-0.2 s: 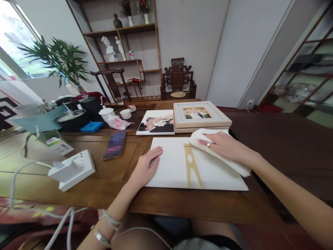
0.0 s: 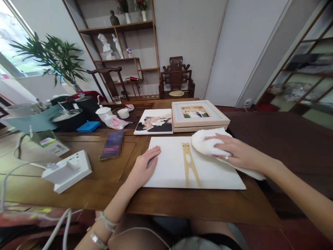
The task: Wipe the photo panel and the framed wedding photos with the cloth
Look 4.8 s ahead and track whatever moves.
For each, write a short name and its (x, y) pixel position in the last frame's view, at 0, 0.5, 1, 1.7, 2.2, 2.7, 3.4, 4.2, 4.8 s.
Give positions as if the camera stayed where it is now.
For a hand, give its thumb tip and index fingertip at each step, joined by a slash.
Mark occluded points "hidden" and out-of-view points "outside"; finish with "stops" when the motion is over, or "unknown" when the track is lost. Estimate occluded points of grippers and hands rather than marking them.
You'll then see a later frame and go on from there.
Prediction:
white fluffy cloth: (220, 148) (222, 159) (216, 148) (224, 163) (228, 174) (204, 143) (196, 157) (187, 157) (186, 186)
right hand: (218, 152)/(211, 152) (238, 182)/(218, 181) (214, 163)/(204, 159) (231, 181)/(212, 178) (236, 195)/(219, 193) (192, 149)/(186, 147) (191, 173)/(179, 170) (187, 176)/(173, 172) (184, 223)/(174, 213)

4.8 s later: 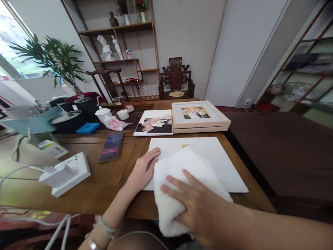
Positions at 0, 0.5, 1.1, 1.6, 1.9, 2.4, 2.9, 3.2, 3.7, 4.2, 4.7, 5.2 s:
white fluffy cloth: (186, 189) (178, 148) (190, 151) (181, 145) (216, 146) (215, 141) (228, 173) (216, 154) (226, 165) (215, 144) (225, 167) (205, 148)
left hand: (157, 158)/(163, 153) (154, 158)/(157, 143) (159, 160)/(164, 157) stops
right hand: (184, 229)/(174, 218) (171, 169)/(162, 166) (172, 154)/(173, 154) (164, 146)/(166, 147) (203, 140)/(199, 139) (222, 154)/(214, 161) (240, 194)/(221, 197) (235, 180)/(215, 179) (237, 186)/(215, 185) (217, 160)/(202, 155) (240, 187)/(216, 187) (207, 167)/(190, 162)

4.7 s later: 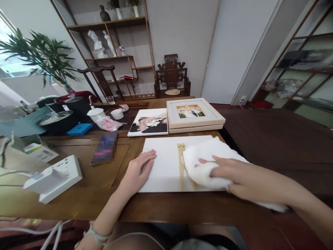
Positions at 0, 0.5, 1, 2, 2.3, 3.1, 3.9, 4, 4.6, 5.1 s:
white fluffy cloth: (219, 167) (200, 148) (192, 153) (179, 147) (185, 191) (178, 178) (164, 165) (170, 181) (165, 126) (177, 139)
left hand: (154, 161)/(158, 157) (153, 161)/(158, 158) (153, 161)/(158, 158) (152, 161)/(158, 157) (152, 161)/(158, 157) (150, 159)/(156, 156) (137, 155)/(142, 145) (141, 155)/(147, 146) (154, 161)/(158, 155) (153, 160)/(158, 155)
right hand: (234, 186)/(210, 186) (201, 166)/(184, 162) (202, 172)/(183, 170) (175, 161)/(160, 155) (181, 231)/(169, 219) (177, 209)/(167, 205) (157, 193)/(151, 188) (169, 213)/(164, 210) (172, 136)/(159, 136) (182, 150)/(169, 153)

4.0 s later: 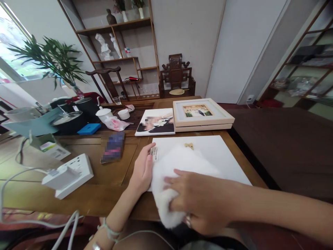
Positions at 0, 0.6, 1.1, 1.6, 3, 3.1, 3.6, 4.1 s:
white fluffy cloth: (181, 181) (175, 126) (186, 139) (222, 145) (214, 144) (212, 142) (201, 165) (205, 179)
left hand: (151, 155)/(156, 146) (163, 160)/(166, 155) stops
right hand: (182, 213)/(175, 210) (182, 136)/(169, 136) (191, 150)/(177, 152) (231, 160)/(210, 160) (206, 160)/(200, 157) (200, 156)/(197, 154) (202, 195)/(190, 189) (190, 214)/(187, 207)

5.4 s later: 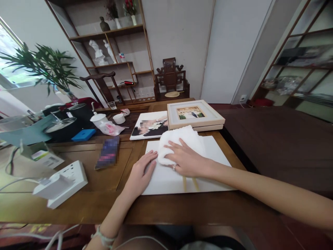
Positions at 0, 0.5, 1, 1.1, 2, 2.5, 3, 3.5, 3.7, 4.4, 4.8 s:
white fluffy cloth: (181, 147) (177, 155) (187, 165) (194, 144) (191, 139) (211, 142) (228, 175) (209, 144) (219, 163) (209, 146) (213, 154)
left hand: (155, 162)/(160, 155) (148, 159)/(153, 148) (154, 162)/(158, 156) (156, 163)/(160, 158) (156, 164)/(160, 158) (157, 163)/(160, 157) stops
right hand: (171, 166)/(163, 160) (170, 184)/(160, 176) (187, 175)/(184, 173) (190, 147)/(187, 140) (196, 145)/(184, 144) (215, 156)/(200, 153) (243, 199)/(217, 201) (213, 161)/(198, 158) (231, 184)/(208, 183) (214, 163)/(197, 161) (218, 169)/(202, 167)

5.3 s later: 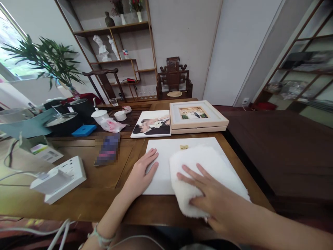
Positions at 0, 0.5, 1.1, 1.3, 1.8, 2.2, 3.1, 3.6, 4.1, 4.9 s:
white fluffy cloth: (206, 179) (193, 147) (194, 175) (187, 151) (186, 192) (178, 147) (170, 124) (181, 139) (234, 136) (216, 152)
left hand: (158, 163)/(160, 154) (158, 163)/(160, 154) (158, 163)/(160, 154) (158, 163)/(160, 155) (155, 161)/(160, 154) (151, 158)/(154, 148) (156, 162)/(160, 157) stops
right hand: (210, 208)/(192, 206) (190, 158)/(178, 157) (194, 207)/(177, 199) (184, 170)/(170, 163) (182, 235)/(168, 223) (173, 167)/(161, 162) (175, 136)/(161, 138) (183, 145)/(169, 143) (241, 136)/(231, 133) (212, 171)/(205, 167)

